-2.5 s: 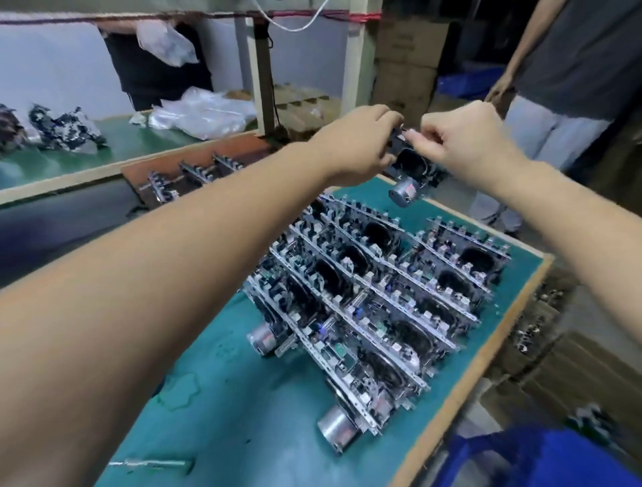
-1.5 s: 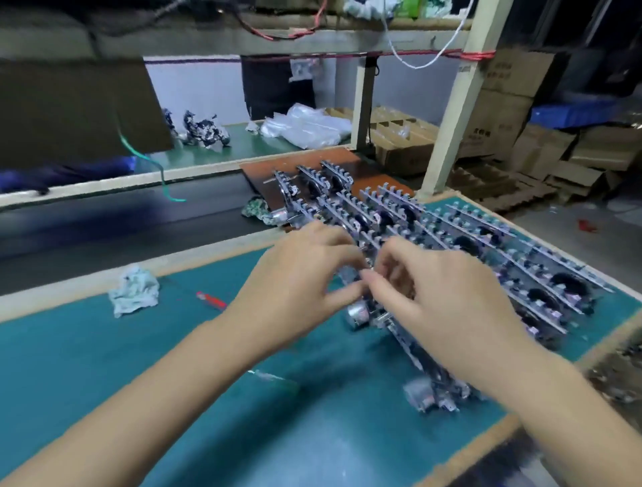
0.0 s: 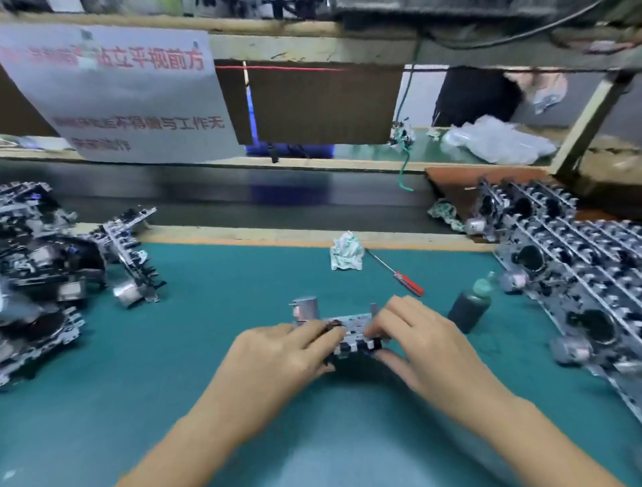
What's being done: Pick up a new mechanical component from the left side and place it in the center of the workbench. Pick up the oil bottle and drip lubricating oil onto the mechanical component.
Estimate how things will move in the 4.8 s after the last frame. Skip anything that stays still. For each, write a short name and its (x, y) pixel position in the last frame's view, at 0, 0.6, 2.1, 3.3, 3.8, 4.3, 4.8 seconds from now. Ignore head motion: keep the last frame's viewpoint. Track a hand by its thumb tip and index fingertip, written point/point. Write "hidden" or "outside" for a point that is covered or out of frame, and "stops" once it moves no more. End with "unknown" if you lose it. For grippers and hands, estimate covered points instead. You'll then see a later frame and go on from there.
metal cassette mechanism with motor: (343, 331) (430, 367) (424, 363) (401, 346) (389, 346) stops
dark oil bottle with green nozzle: (469, 306) (469, 306) (469, 306) (469, 306) (482, 307) (488, 291) (498, 305)
left hand: (328, 365)/(333, 342) (424, 433)/(416, 311) (420, 428)/(410, 306) (374, 277)/(418, 302) (355, 298)/(412, 321) (367, 303)/(414, 329) (372, 304)/(418, 327)
right hand: (374, 357)/(376, 338) (486, 379)/(485, 352) (433, 441)/(429, 317) (415, 387)/(398, 378) (453, 306)/(488, 279) (485, 287)/(484, 283) (503, 285)/(488, 307)

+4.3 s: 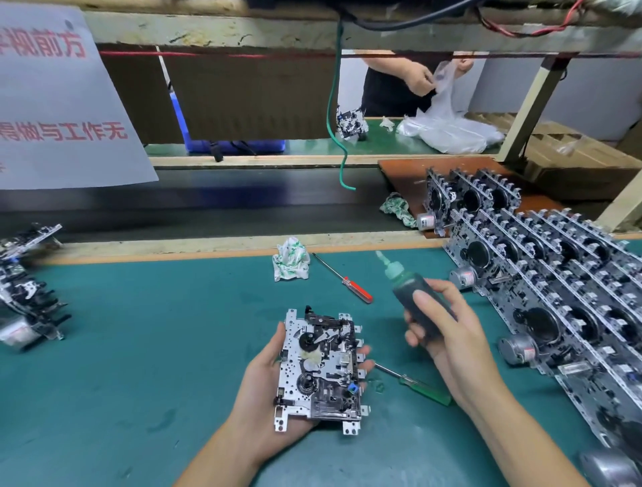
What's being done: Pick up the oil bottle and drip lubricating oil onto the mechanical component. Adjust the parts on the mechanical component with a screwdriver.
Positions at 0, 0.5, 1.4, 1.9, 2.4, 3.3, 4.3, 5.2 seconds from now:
dark oil bottle with green nozzle: (418, 299) (426, 316) (419, 319) (431, 309) (408, 315) stops
green-handled screwdriver: (413, 385) (413, 385) (413, 385) (413, 385) (413, 385) (410, 410) hidden hidden
left hand: (294, 323)/(349, 344) (299, 324)/(352, 342) (296, 323)/(352, 342) (289, 321)/(348, 341) (263, 314)/(339, 337) (283, 317)/(340, 335) (295, 323)/(349, 347) (301, 320)/(351, 347)
right hand: (415, 295)/(414, 290) (430, 293)/(418, 317) (414, 297)/(409, 323) (427, 298)/(417, 299) (403, 307)/(434, 296) (377, 362)/(392, 345) (355, 381)/(378, 419) (353, 380)/(397, 428)

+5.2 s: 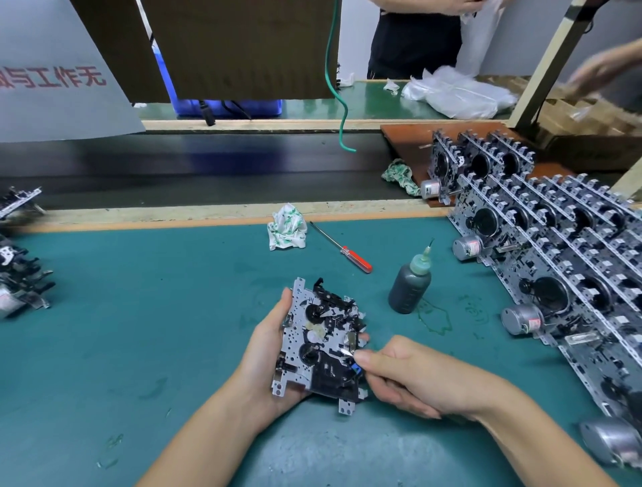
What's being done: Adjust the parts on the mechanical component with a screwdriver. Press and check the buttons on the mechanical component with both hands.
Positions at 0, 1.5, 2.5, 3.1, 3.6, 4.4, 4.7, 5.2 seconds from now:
metal cassette mechanism with motor: (321, 345) (341, 400) (347, 391) (352, 394) (353, 395) (350, 393) stops
left hand: (296, 288)/(348, 317) (298, 303)/(341, 386) (340, 463)/(278, 459) (332, 479)/(274, 468) (333, 465)/(267, 464) outside/(275, 461) outside/(304, 461) outside/(273, 469)
right hand: (350, 349)/(394, 397) (383, 431)/(407, 391) (374, 433)/(418, 419) (383, 430)/(421, 409) (381, 433)/(420, 416) (376, 437)/(422, 424) (373, 437)/(423, 422) (371, 442)/(420, 428)

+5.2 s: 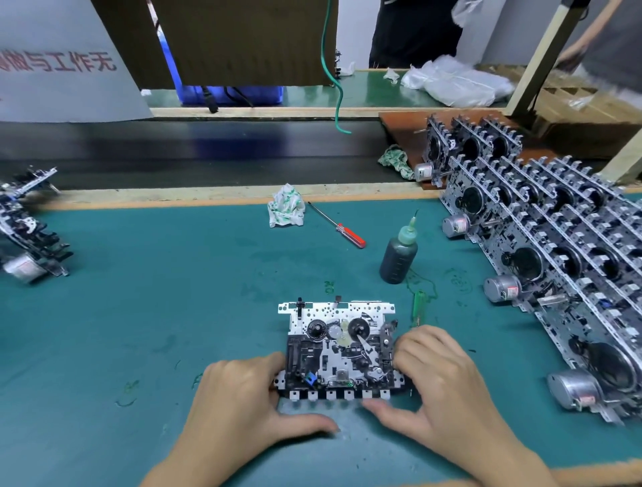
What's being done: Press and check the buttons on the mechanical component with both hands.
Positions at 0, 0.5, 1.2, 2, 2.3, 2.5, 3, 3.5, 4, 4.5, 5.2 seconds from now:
metal cassette mechanism with motor: (338, 349) (340, 353) (328, 335) (340, 330) (341, 330) (339, 330) (344, 332) (348, 331) (348, 335) (344, 335) (338, 342)
left hand: (342, 427)/(271, 407) (313, 379)/(284, 395) (275, 301)/(253, 378) (343, 313)/(363, 284) (344, 312)/(365, 279) (344, 312)/(365, 275) (341, 309)/(364, 284) (344, 313)/(365, 289) (344, 310)/(368, 289) (347, 311)/(370, 287) (328, 313)/(332, 309)
right hand: (358, 387)/(403, 378) (362, 389)/(404, 386) (375, 306)/(408, 374) (349, 353)/(352, 318) (350, 353)/(352, 315) (352, 356)/(351, 316) (366, 357)/(384, 341) (351, 356)/(350, 309) (373, 355)/(385, 335) (383, 323)/(388, 306) (327, 322)/(371, 311)

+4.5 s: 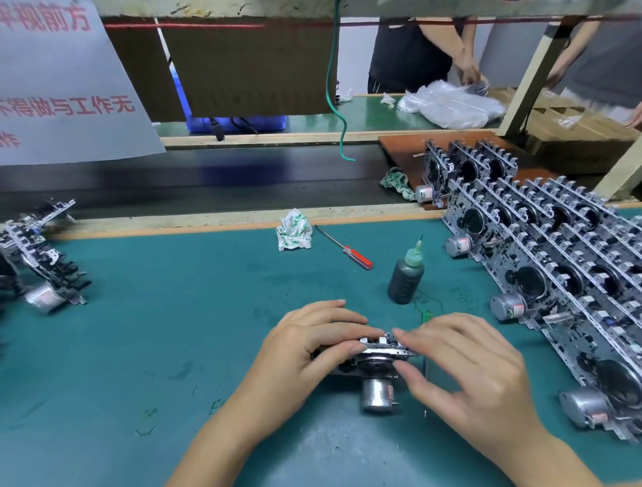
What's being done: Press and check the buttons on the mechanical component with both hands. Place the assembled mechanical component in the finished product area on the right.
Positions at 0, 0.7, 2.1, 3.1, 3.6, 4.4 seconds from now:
metal cassette mechanism with motor: (363, 362) (359, 369) outside outside outside hidden
left hand: (362, 336)/(383, 312) (344, 338)/(347, 334) outside outside outside outside
right hand: (396, 347)/(400, 329) (344, 347)/(384, 335) outside outside outside outside

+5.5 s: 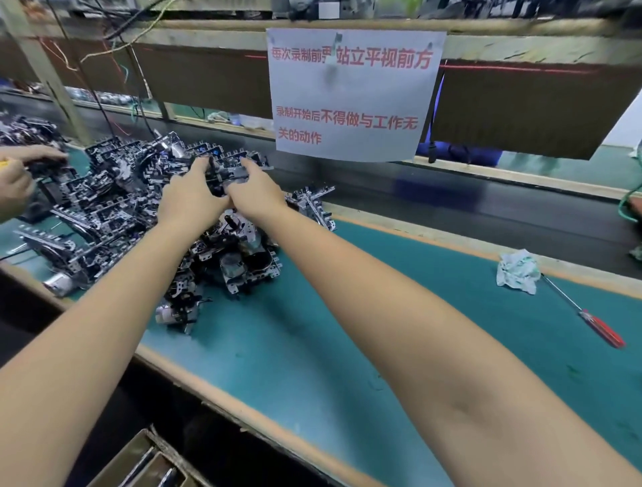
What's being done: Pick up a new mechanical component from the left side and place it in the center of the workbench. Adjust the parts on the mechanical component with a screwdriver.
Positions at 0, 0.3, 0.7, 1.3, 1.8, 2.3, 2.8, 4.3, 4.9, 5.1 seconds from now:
metal cassette mechanism with motor: (227, 171) (229, 167) (317, 170) (578, 354) (589, 429) (596, 425) (624, 446) (636, 452) (616, 442) (640, 419)
left hand: (226, 194)/(208, 162) (232, 184)/(209, 143) (332, 195)/(301, 135) (633, 406)/(564, 323) (585, 376)/(532, 403) (599, 396)/(524, 362) (606, 392)/(544, 377) outside/(641, 372) outside/(630, 360) outside/(586, 350)
right hand: (233, 188)/(240, 157) (240, 183)/(240, 151) (332, 209)/(336, 155) (585, 399)/(579, 332) (583, 386)/(570, 349) outside outside/(633, 383) outside/(637, 397) outside/(609, 382) outside/(628, 396)

